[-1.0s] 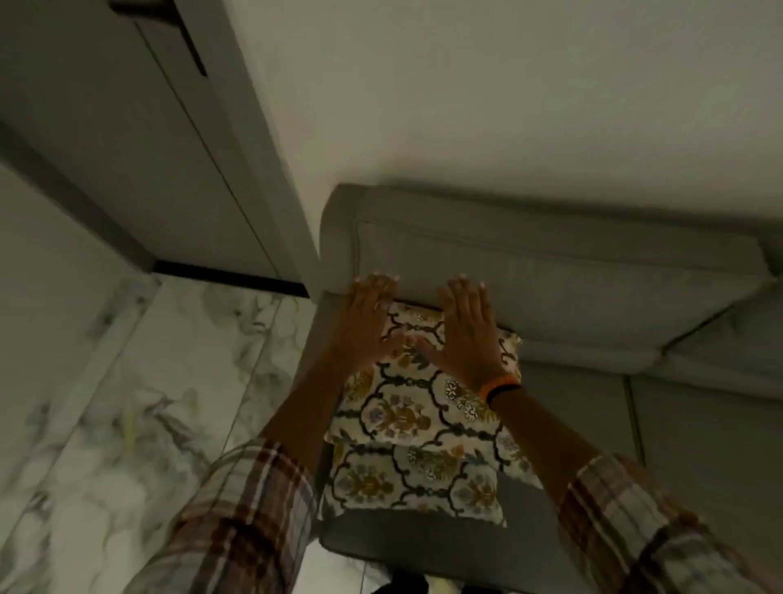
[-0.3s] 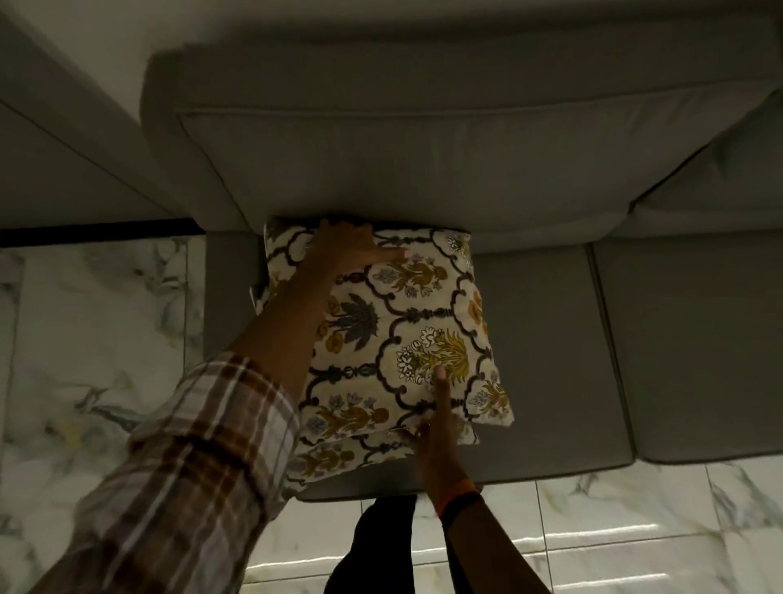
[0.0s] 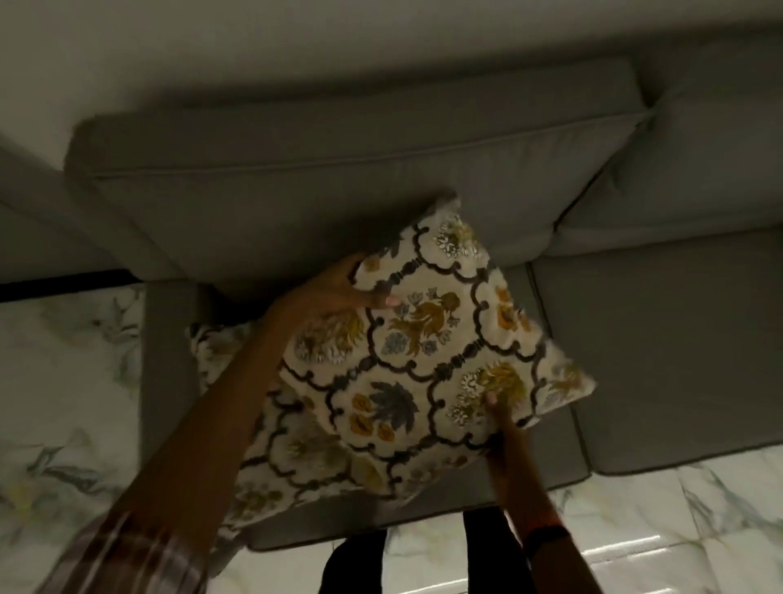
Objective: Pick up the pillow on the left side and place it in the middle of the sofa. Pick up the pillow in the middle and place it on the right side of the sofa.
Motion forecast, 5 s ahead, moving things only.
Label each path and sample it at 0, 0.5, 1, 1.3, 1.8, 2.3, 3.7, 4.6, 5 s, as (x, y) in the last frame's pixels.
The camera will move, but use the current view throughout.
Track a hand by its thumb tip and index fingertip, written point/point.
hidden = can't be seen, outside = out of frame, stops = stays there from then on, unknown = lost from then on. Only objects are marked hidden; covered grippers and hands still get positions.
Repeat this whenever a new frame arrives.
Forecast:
floral patterned pillow: (426, 352) (574, 257) (561, 261) stops
floral patterned pillow: (281, 447) (281, 447) (281, 447) (281, 447) (295, 407) (397, 343) (763, 235) (745, 251) (745, 251)
left hand: (399, 302)/(379, 263) (551, 295)/(503, 266) (536, 307)/(479, 277) (399, 350)/(367, 323) (238, 362)/(199, 372) (330, 343)/(268, 322) outside/(781, 220) (585, 370)/(565, 346) (342, 362)/(322, 332)
right hand: (486, 399)/(490, 376) (628, 273)/(638, 239) (583, 312)/(612, 285) (442, 371)/(452, 347) (350, 403)/(358, 372) (452, 365)/(454, 350) outside (597, 356)/(610, 341) (374, 430)/(400, 415)

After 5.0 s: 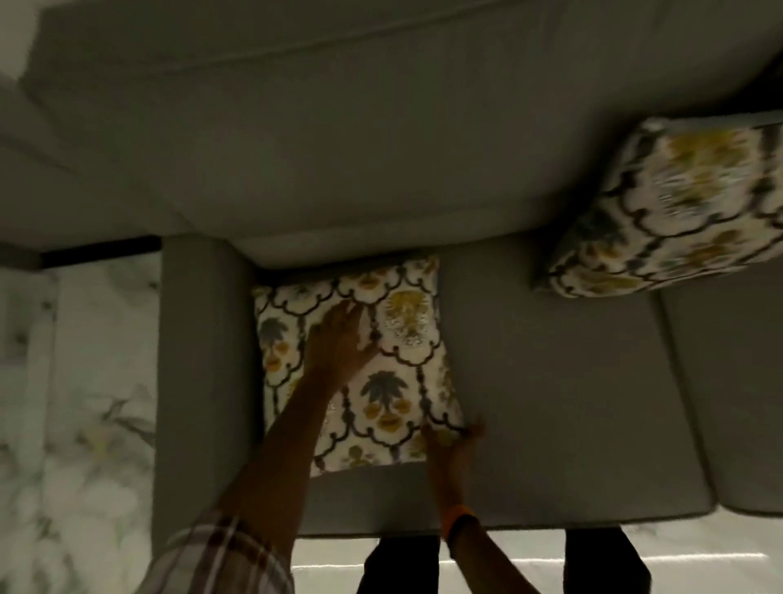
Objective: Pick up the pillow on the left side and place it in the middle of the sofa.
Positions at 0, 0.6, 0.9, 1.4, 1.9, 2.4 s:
floral patterned pillow: (361, 365) (362, 346) (361, 289) (319, 269) (307, 266) (310, 269)
left hand: (380, 337)/(358, 299) (329, 325)/(317, 280) (310, 318)/(261, 273) (283, 290)/(245, 259) (295, 320)/(240, 305) (558, 376)/(508, 322)
right hand: (417, 425)/(452, 408) (405, 393)/(437, 359) (426, 321)/(454, 269) (391, 310)/(417, 254) (381, 315)/(421, 251) (618, 341)/(661, 297)

